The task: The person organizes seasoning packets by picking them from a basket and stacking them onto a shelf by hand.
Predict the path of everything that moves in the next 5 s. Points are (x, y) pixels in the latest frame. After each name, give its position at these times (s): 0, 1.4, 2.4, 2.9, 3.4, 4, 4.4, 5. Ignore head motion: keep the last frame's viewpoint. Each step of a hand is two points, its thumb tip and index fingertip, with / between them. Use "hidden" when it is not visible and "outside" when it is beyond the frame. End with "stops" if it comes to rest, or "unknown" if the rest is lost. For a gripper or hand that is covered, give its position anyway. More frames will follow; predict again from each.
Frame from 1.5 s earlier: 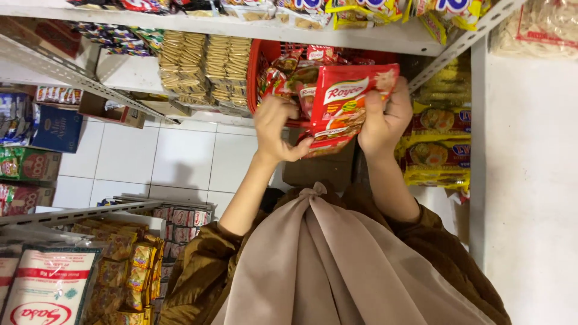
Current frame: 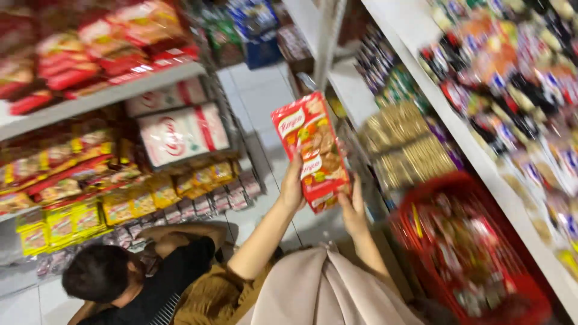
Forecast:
red Royco seasoning sachet strip: (312, 152) outside hidden hidden hidden hidden hidden hidden
left hand: (296, 151)/(318, 139) outside (321, 230)/(335, 226) (400, 280)/(412, 277) (468, 253)/(476, 256) (451, 234)/(476, 227) (449, 228)/(460, 228) (464, 242)/(470, 241)
right hand: (338, 190)/(349, 167) outside (343, 245)/(347, 240) (425, 294)/(429, 289) (474, 263)/(486, 277) (484, 258)/(494, 257) (455, 247)/(469, 247) (524, 264)/(537, 260)

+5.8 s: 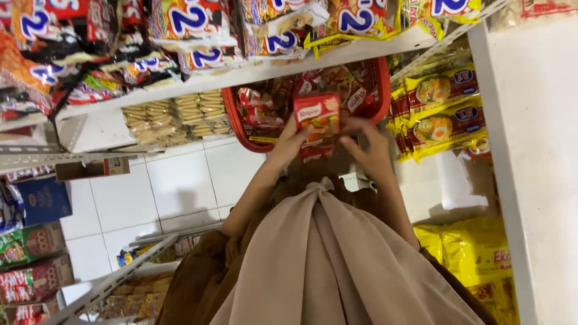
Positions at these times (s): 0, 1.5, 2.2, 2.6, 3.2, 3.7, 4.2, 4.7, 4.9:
red Royco seasoning sachet strip: (318, 125) (215, 273) outside outside outside outside stops
left hand: (312, 125)/(311, 105) (189, 284)/(199, 226) outside outside outside outside outside (293, 227)/(293, 215) (297, 199)/(295, 190)
right hand: (336, 145)/(338, 128) (289, 246)/(276, 226) outside outside outside outside (241, 292)/(235, 274) (311, 195)/(310, 186) (298, 181)/(304, 175)

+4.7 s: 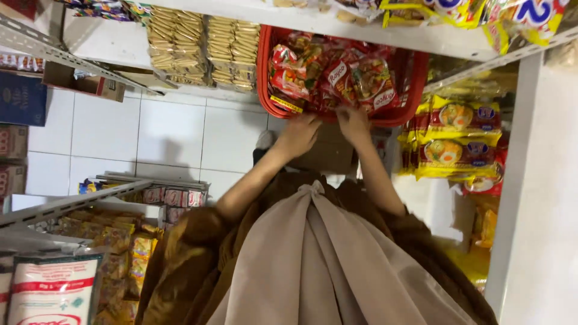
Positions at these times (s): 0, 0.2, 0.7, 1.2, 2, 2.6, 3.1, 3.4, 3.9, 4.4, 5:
red Royco seasoning sachet strip: hidden hidden hidden (317, 67) (272, 133) (117, 279) outside outside outside outside hidden
left hand: (314, 134)/(317, 123) (319, 118)/(319, 110) (321, 106)/(319, 105) (306, 62)/(321, 76) (256, 108)/(283, 90) (116, 225)/(145, 173) outside outside outside outside outside
right hand: (337, 112)/(337, 106) (326, 100)/(331, 99) (328, 93)/(336, 95) (326, 82)/(331, 84) (258, 138)/(264, 100) (192, 242)/(171, 222) outside outside outside outside outside

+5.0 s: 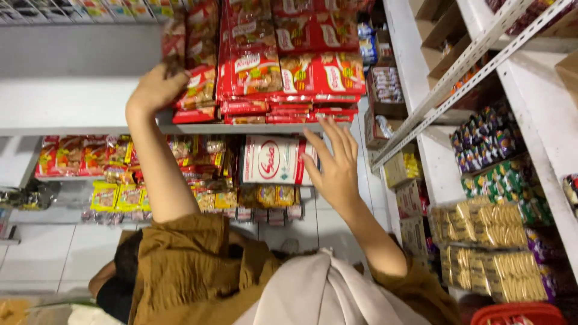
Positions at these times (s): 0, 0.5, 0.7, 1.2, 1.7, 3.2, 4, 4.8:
red Royco seasoning sachet strip: (175, 50) (232, 50) (253, 57) (238, 70) (232, 58) (204, 108) stops
left hand: (187, 75)/(170, 63) (239, 61)/(231, 36) (265, 68)/(255, 37) (243, 59)/(230, 40) (232, 53)/(221, 37) (266, 150)/(252, 129) outside outside
right hand: (303, 155)/(306, 131) (289, 153)/(287, 128) (259, 131)/(251, 106) (253, 110)/(248, 96) (251, 101)/(231, 79) (279, 196)/(290, 158) outside outside

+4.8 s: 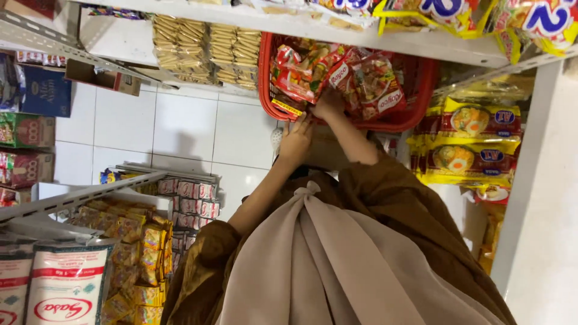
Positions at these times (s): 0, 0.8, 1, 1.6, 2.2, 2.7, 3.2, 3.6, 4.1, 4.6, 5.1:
red Royco seasoning sachet strip: hidden (360, 77) (370, 87) (412, 103) (352, 143) (324, 175) (172, 205) (132, 282) outside outside outside
left hand: (307, 140)/(311, 121) (312, 142)/(313, 127) (314, 134)/(317, 114) (365, 113)/(368, 103) (332, 95)/(346, 77) (292, 182)/(307, 147) (178, 225)/(200, 182) (127, 306)/(134, 269) outside outside outside
right hand: (313, 108)/(331, 84) (361, 86)/(363, 80) (381, 82)/(384, 76) (523, 108)/(520, 91) (369, 208)/(363, 194) (346, 152)/(347, 134) (213, 258)/(186, 239) (209, 280)/(184, 260) outside outside outside

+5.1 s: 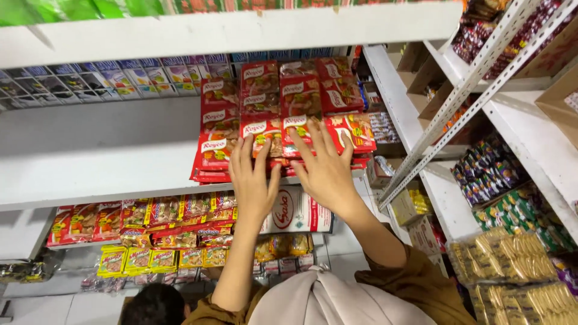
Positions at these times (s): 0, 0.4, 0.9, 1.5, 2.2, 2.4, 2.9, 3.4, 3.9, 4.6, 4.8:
left hand: (278, 163)/(266, 139) (306, 216)/(304, 204) outside outside outside outside outside outside outside outside outside
right hand: (294, 162)/(292, 130) (331, 224)/(334, 203) outside outside outside outside outside outside outside outside outside

